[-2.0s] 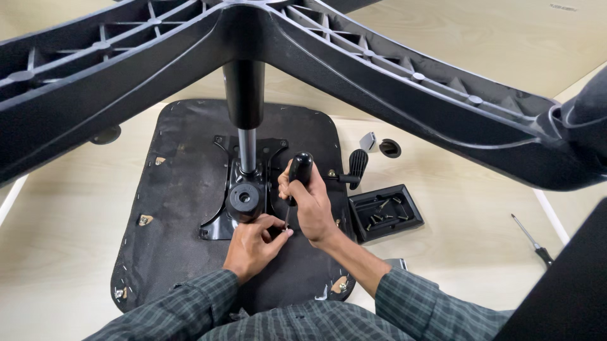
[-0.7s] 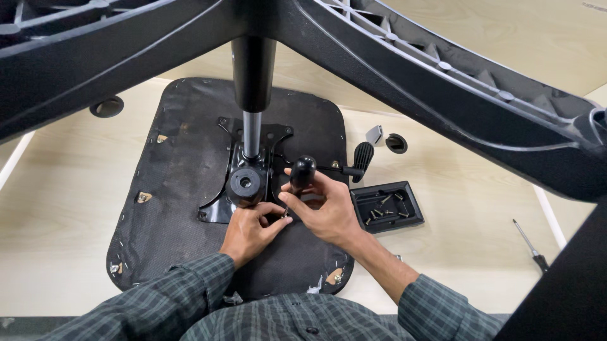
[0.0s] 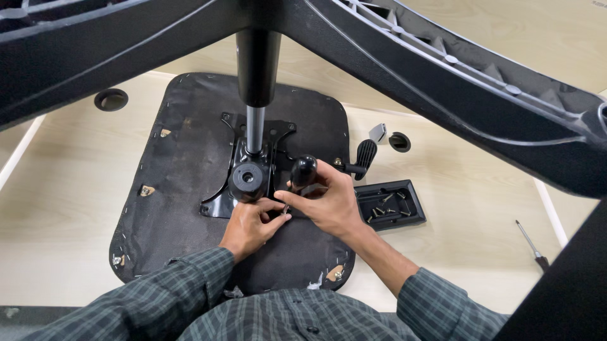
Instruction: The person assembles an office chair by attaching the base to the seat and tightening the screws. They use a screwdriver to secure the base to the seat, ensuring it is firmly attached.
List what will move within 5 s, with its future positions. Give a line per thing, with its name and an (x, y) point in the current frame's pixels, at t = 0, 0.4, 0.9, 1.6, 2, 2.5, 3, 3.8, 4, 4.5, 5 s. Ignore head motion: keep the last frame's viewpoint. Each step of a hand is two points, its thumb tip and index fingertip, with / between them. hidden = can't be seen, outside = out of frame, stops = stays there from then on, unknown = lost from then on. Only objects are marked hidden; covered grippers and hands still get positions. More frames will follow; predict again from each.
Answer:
black-handled screwdriver: (300, 179) (297, 172) (301, 172) (304, 171) (303, 172) (308, 180) (327, 145) (295, 191) stops
right hand: (282, 195)/(293, 182) (286, 193)/(286, 169) (285, 188)/(294, 177) (289, 191)/(291, 170) (283, 193)/(290, 172) (279, 193)/(291, 184) (309, 157)/(308, 158) (282, 211)/(293, 208) stops

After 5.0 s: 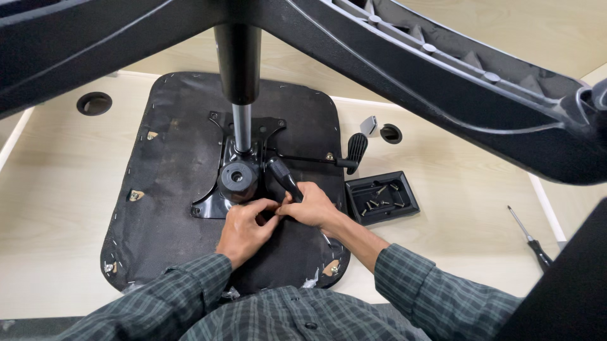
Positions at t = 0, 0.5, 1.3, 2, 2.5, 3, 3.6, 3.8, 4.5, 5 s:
black-handled screwdriver: (292, 189) (291, 190) (293, 190) (294, 188) (295, 190) (294, 189) (295, 190) (296, 190) (315, 167) (316, 169)
right hand: (280, 212)/(290, 207) (279, 211)/(290, 208) (281, 210)/(294, 206) (282, 208)/(295, 205) (281, 208)/(294, 205) (280, 206)/(294, 207) (280, 209)/(296, 206) (281, 210)/(298, 207) (296, 164)/(295, 176) (296, 168)/(297, 175)

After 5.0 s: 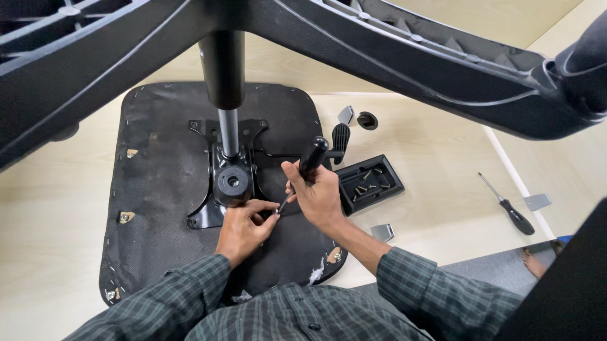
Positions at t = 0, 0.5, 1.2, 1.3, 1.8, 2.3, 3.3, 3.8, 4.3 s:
black-handled screwdriver: (306, 166) (284, 174) (282, 170) (280, 172) (278, 175) (279, 172) (296, 172) (286, 188) (285, 189)
right hand: (287, 167)/(288, 174) (268, 184)/(275, 187) (273, 191)/(271, 179) (274, 192)/(271, 181) (272, 194)/(274, 179) (270, 192)/(266, 176) (277, 186)/(290, 188) (274, 206)/(287, 206) (277, 208)/(288, 207)

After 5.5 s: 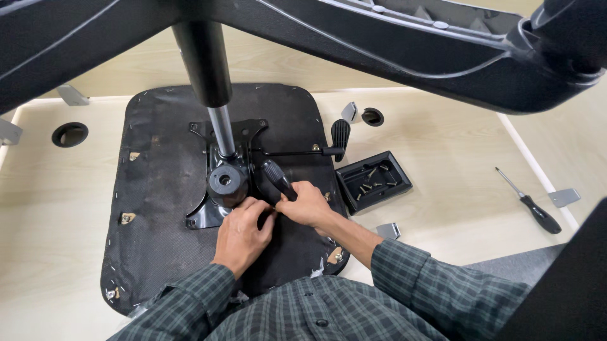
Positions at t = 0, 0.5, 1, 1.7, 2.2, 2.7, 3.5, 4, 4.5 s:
black-handled screwdriver: (286, 189) (288, 190) (287, 190) (286, 190) (287, 190) (288, 189) (285, 162) (284, 175) (282, 172)
right hand: (280, 206)/(287, 205) (281, 204)/(287, 205) (280, 206)/(287, 206) (279, 207)/(288, 207) (278, 206)/(287, 206) (280, 206)/(287, 207) (267, 168)/(271, 172) (262, 187)/(268, 189) (260, 184)/(266, 189)

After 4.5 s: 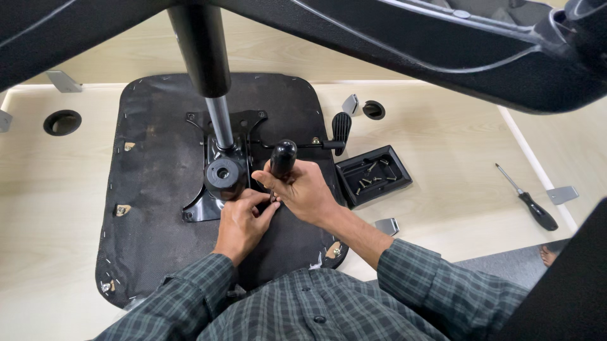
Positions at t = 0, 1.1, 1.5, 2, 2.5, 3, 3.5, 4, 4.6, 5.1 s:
black-handled screwdriver: (281, 166) (271, 169) (268, 159) (279, 139) (291, 179) stops
right hand: (258, 178)/(264, 182) (248, 187)/(263, 176) (258, 179)/(251, 155) (263, 154)/(267, 153) (277, 196)/(291, 199) (277, 202)/(293, 203) stops

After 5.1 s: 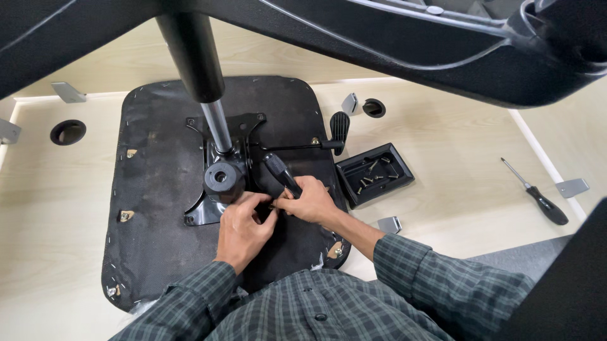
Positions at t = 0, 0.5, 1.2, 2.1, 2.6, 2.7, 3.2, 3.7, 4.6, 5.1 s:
black-handled screwdriver: (290, 185) (290, 184) (280, 162) (263, 157) (248, 159) (244, 162) (260, 164) (262, 163) (282, 184) (281, 186)
right hand: (279, 203)/(292, 204) (278, 195)/(288, 203) (261, 172)/(271, 178) (260, 175)/(254, 165) (250, 181)/(252, 164) (247, 183)/(255, 169) (254, 183)/(263, 172) (251, 184)/(264, 172) (273, 198)/(288, 199) (273, 204)/(288, 206)

